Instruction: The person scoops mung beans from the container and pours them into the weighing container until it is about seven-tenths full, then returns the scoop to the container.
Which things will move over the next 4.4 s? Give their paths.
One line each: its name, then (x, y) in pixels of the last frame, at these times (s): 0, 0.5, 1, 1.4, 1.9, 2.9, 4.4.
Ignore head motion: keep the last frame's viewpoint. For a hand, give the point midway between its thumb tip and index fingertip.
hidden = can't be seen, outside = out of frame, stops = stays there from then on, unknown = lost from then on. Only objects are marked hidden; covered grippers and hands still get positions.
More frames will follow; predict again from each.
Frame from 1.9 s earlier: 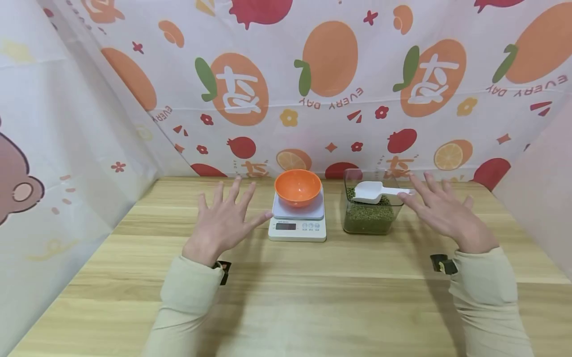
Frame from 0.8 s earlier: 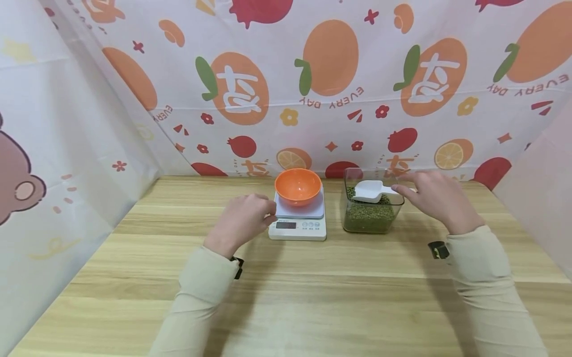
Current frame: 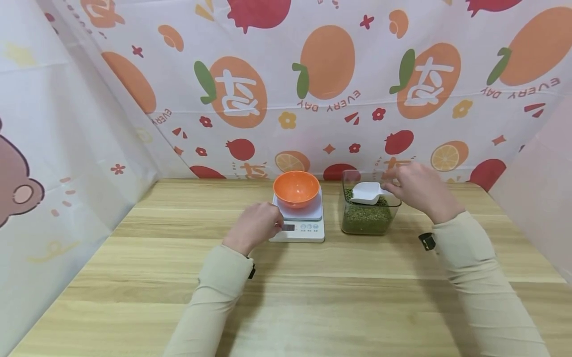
right hand: (368, 185) (366, 191) (368, 195) (366, 196) (365, 197) (370, 186) (371, 188)

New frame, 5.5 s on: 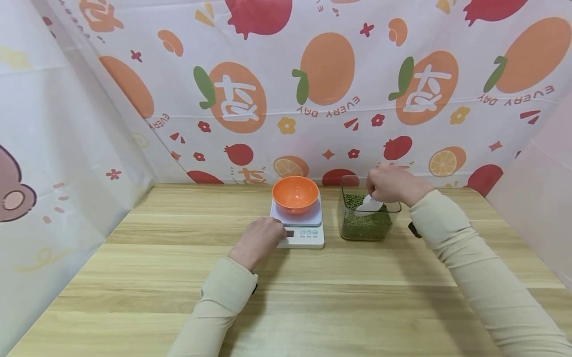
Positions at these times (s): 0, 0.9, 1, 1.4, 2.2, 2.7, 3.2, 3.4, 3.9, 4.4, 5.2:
white plastic scoop: (371, 203) (366, 204) (366, 204) (364, 205) (363, 207) (362, 208) (361, 209) hidden hidden hidden hidden
right hand: (362, 194) (359, 193) (358, 193) (354, 195) (353, 196) (355, 197) (354, 201) stops

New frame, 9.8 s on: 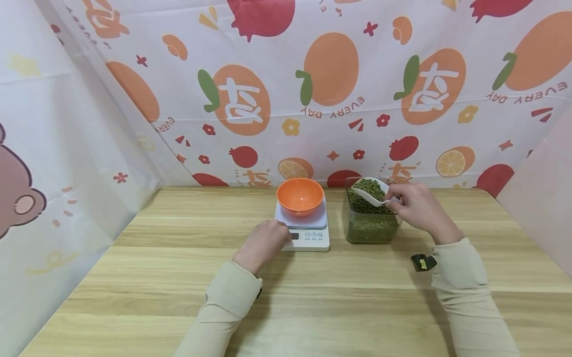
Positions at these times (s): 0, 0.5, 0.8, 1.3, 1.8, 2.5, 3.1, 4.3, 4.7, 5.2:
white plastic scoop: (371, 191) (374, 185) (375, 184) (373, 185) (373, 183) (358, 173) (346, 170) (325, 178) (323, 181) (322, 185)
right hand: (373, 203) (377, 200) (377, 200) (376, 199) (375, 197) (360, 187) (349, 184) (327, 187) (324, 190) (322, 191)

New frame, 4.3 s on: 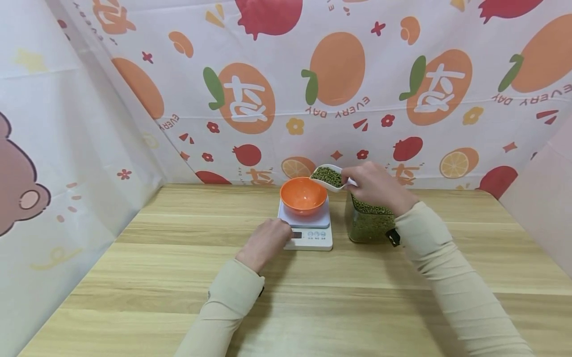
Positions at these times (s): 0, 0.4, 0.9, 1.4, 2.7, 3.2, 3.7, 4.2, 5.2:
right hand: (331, 187) (328, 189) (326, 190) (325, 190) (327, 182) (326, 179) (327, 177) (329, 174) (329, 171)

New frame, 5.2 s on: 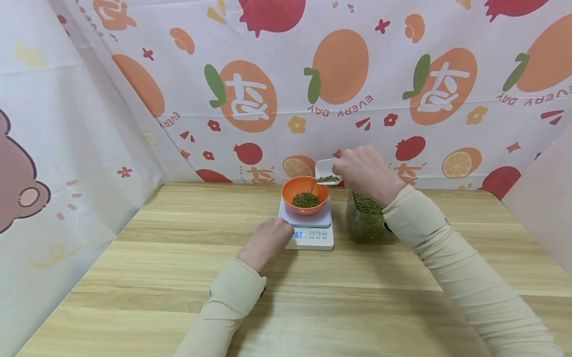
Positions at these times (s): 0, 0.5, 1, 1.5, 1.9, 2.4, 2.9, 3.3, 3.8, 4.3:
white plastic scoop: (329, 172) (328, 171) (325, 177) (322, 185) (320, 187) (319, 187) (319, 187) (322, 184) (333, 175) (347, 167)
right hand: (331, 170) (330, 170) (325, 175) (321, 180) (321, 183) (321, 182) (321, 183) (323, 181) (338, 175) (350, 169)

